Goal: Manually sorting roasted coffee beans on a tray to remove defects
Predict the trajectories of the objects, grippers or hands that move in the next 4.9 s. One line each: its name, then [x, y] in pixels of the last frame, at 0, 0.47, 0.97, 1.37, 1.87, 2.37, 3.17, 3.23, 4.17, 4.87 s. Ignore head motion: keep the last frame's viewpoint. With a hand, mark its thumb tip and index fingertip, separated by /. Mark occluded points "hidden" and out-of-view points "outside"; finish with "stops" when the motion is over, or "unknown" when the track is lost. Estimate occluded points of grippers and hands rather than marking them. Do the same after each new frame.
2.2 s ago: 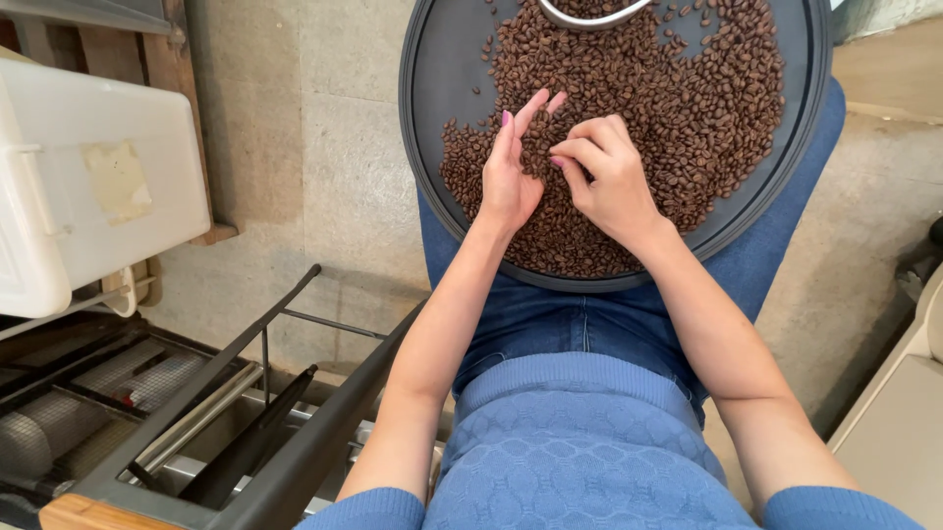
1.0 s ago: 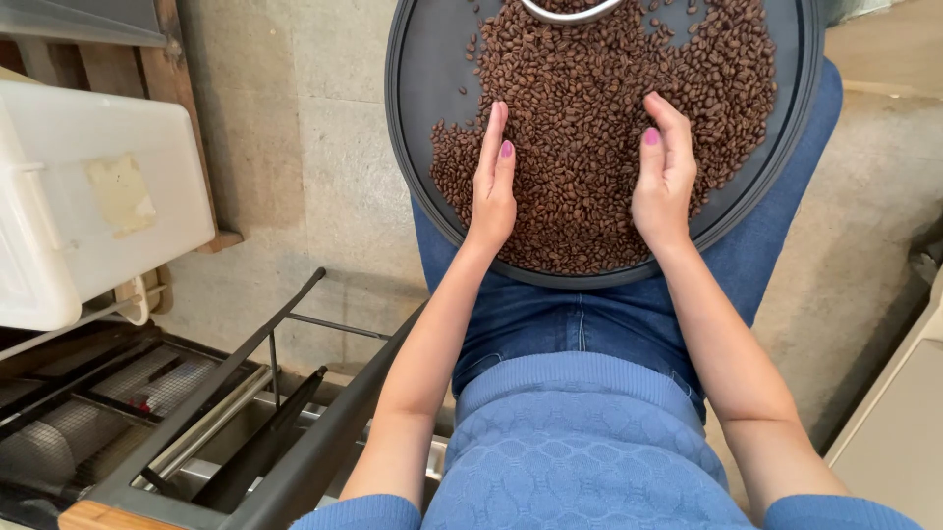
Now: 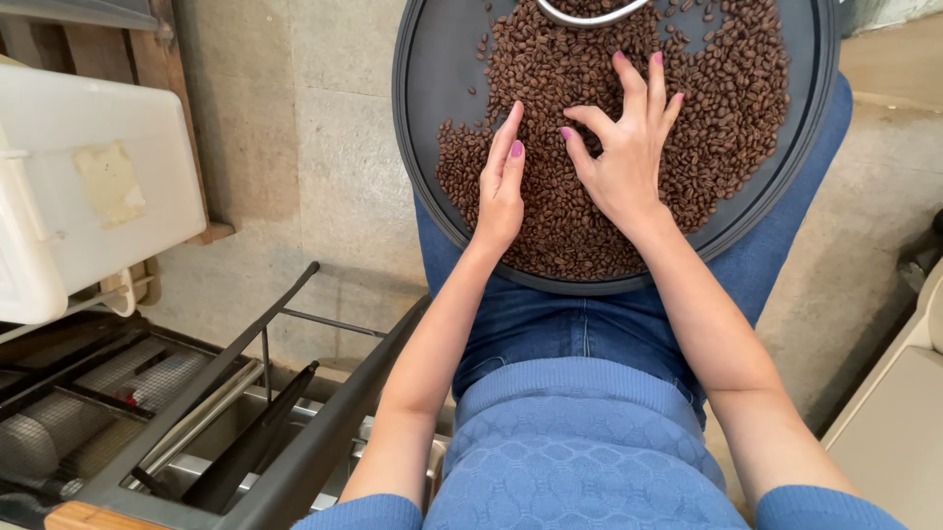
pile of roasted coffee beans: [604, 132] [606, 134] [598, 141] [603, 140] [609, 150] [609, 150] [607, 156] [606, 154] [611, 155] [602, 139]
left hand: [518, 149]/[519, 109] [516, 146]/[521, 109] [511, 145]/[516, 110] [513, 144]/[520, 110] [511, 146]/[519, 114] [513, 151]/[520, 119] [529, 156]/[531, 122] [531, 159]/[532, 125] [614, 244]/[586, 155] [575, 142]/[557, 90]
right hand: [564, 131]/[568, 119] [570, 126]/[577, 126] [610, 23]/[596, 17] [563, 131]/[558, 121] [556, 94]/[556, 96] [707, 31]/[704, 27] [717, 60]/[722, 51] [713, 63]/[720, 51] [685, 26]/outside [613, 118]/[620, 76]

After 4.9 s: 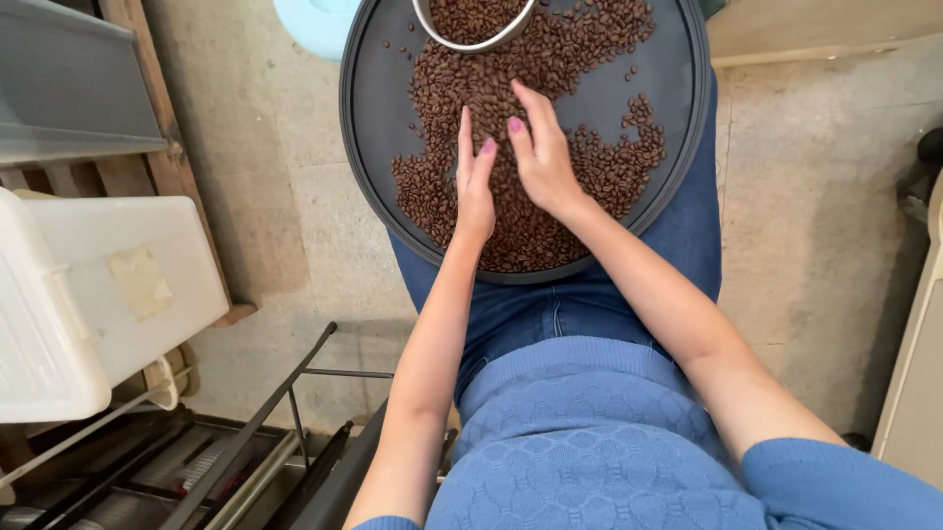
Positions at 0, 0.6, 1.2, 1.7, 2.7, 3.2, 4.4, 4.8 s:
left hand: [491, 147]/[469, 108] [450, 122]/[462, 113] [448, 121]/[472, 112] [449, 123]/[467, 118] [451, 131]/[465, 122] [452, 131]/[466, 122] [449, 136]/[464, 129] [443, 131]/[468, 120]
right hand: [512, 119]/[513, 83] [479, 154]/[481, 103] [511, 190]/[485, 137] [550, 141]/[527, 128] [527, 96]/[527, 78] [521, 93]/[521, 81] [537, 103]/[524, 93] [499, 120]/[491, 107]

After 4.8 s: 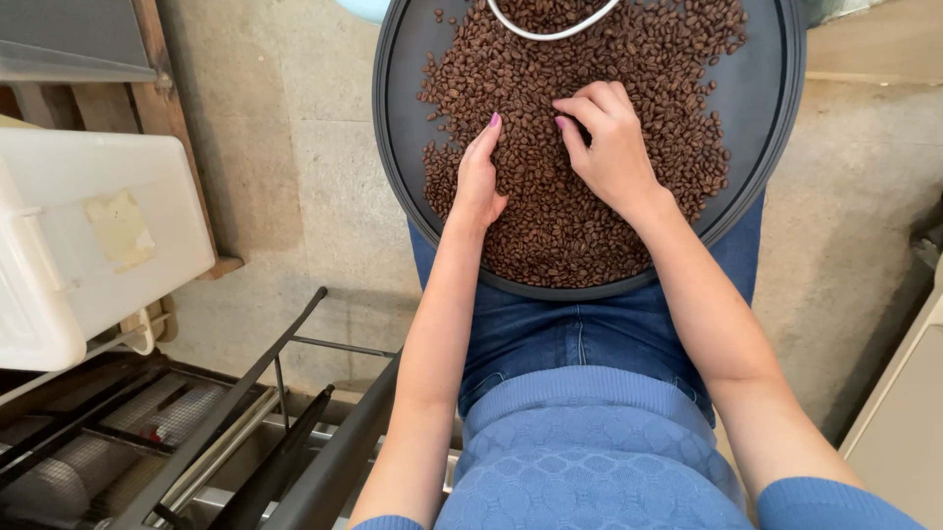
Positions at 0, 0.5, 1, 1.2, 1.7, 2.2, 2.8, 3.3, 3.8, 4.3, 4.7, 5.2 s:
left hand: [493, 121]/[517, 111] [489, 115]/[511, 114] [498, 104]/[494, 120] [486, 121]/[502, 116] [485, 119]/[504, 117] [486, 120]/[503, 116] [485, 120]/[502, 113] [487, 119]/[498, 116] [474, 119]/[514, 113] [478, 122]/[510, 112] [477, 117]/[504, 113] [458, 137]/[477, 102]
right hand: [562, 121]/[557, 106] [520, 169]/[513, 157] [568, 168]/[571, 158] [600, 116]/[599, 108] [592, 118]/[586, 111] [579, 129]/[571, 116] [567, 108]/[567, 108] [593, 33]/[596, 31] [543, 142]/[532, 135] [516, 156]/[514, 152] [558, 59]/[547, 60] [658, 118]/[650, 96]

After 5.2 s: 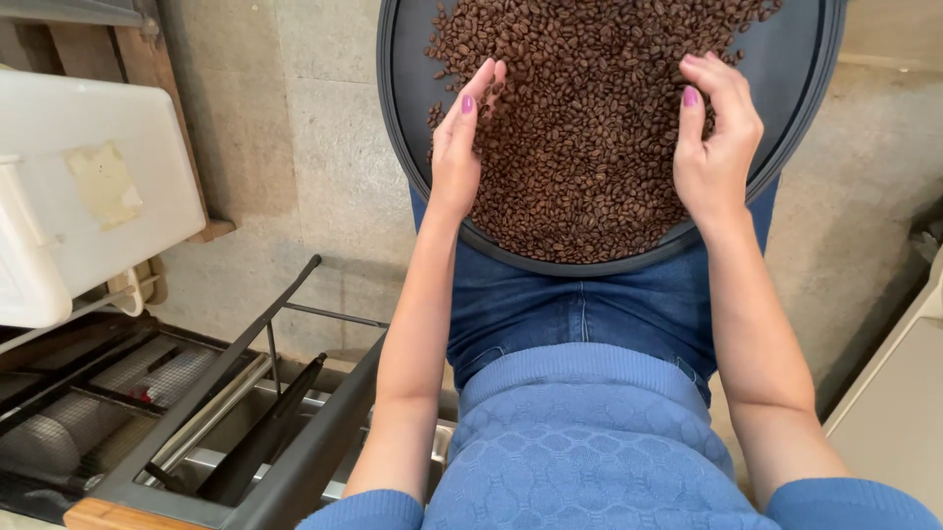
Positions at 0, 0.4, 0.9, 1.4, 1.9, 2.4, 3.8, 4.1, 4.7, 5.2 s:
left hand: [473, 101]/[495, 64] [495, 136]/[481, 87] [469, 140]/[466, 94] [465, 133]/[483, 98] [476, 121]/[510, 94] [486, 123]/[517, 95] [497, 126]/[518, 98] stops
right hand: [689, 91]/[682, 66] [687, 125]/[682, 92] [671, 131]/[675, 90] [620, 130]/[630, 86] [567, 135]/[566, 103] [538, 133]/[537, 117] unknown

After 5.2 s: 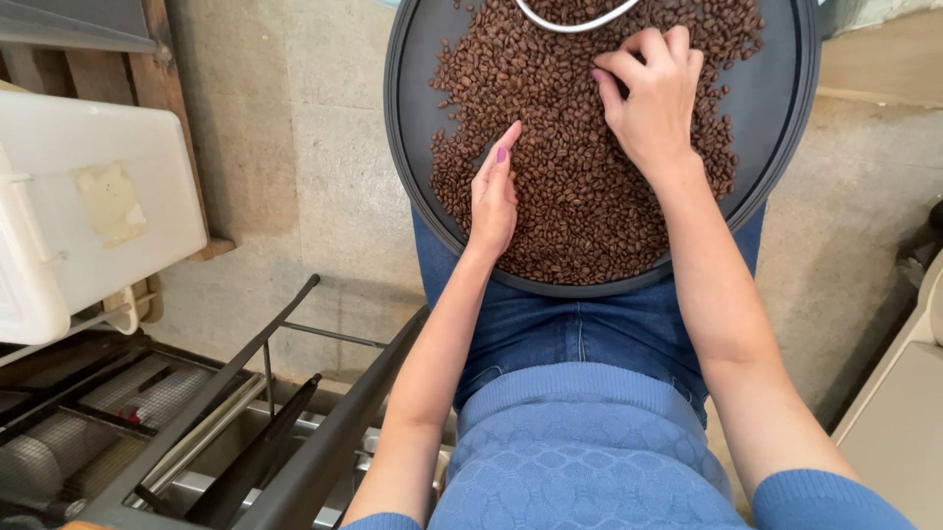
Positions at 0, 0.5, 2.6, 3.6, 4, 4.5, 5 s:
pile of roasted coffee beans: [582, 144] [584, 139] [568, 141] [546, 143] stops
left hand: [503, 150]/[520, 125] [505, 149]/[518, 122] [487, 152]/[473, 107] [499, 150]/[499, 112] [499, 149]/[498, 112] [486, 145]/[498, 111] [483, 147]/[497, 113]
right hand: [600, 67]/[603, 59] [603, 68]/[604, 63] [690, 26]/[690, 29] [558, 156]/[550, 137] [548, 156]/[548, 137] [566, 135]/[569, 136] [588, 29]/[569, 35]

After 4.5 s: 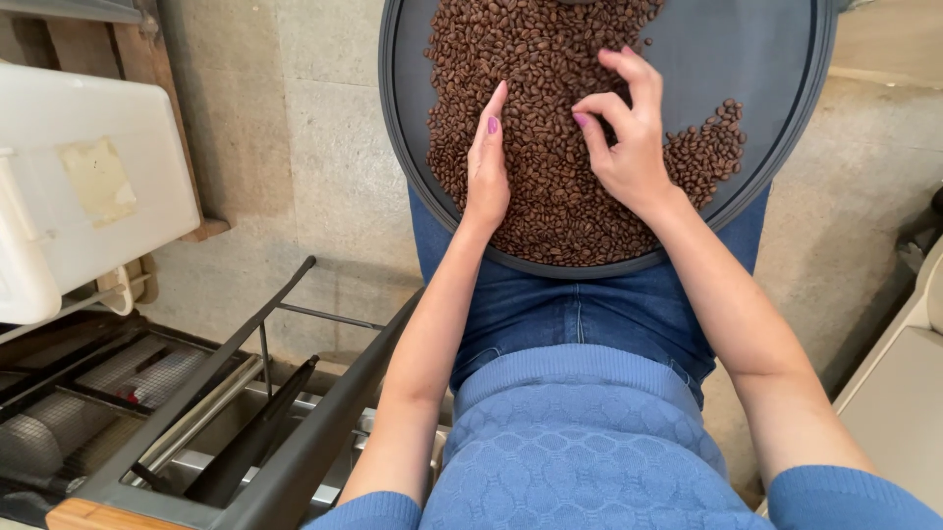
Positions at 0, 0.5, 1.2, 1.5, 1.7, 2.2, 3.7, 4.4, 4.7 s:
pile of roasted coffee beans: [557, 121] [559, 123] [563, 123] [564, 123] [565, 124] [574, 126] stops
right hand: [577, 112]/[580, 113] outside/[585, 2] [549, 191]/[535, 165] [594, 170]/[589, 145] [617, 140]/[614, 119] [631, 111]/[625, 95] [554, 110]/[551, 95] outside [540, 83]/[535, 66]

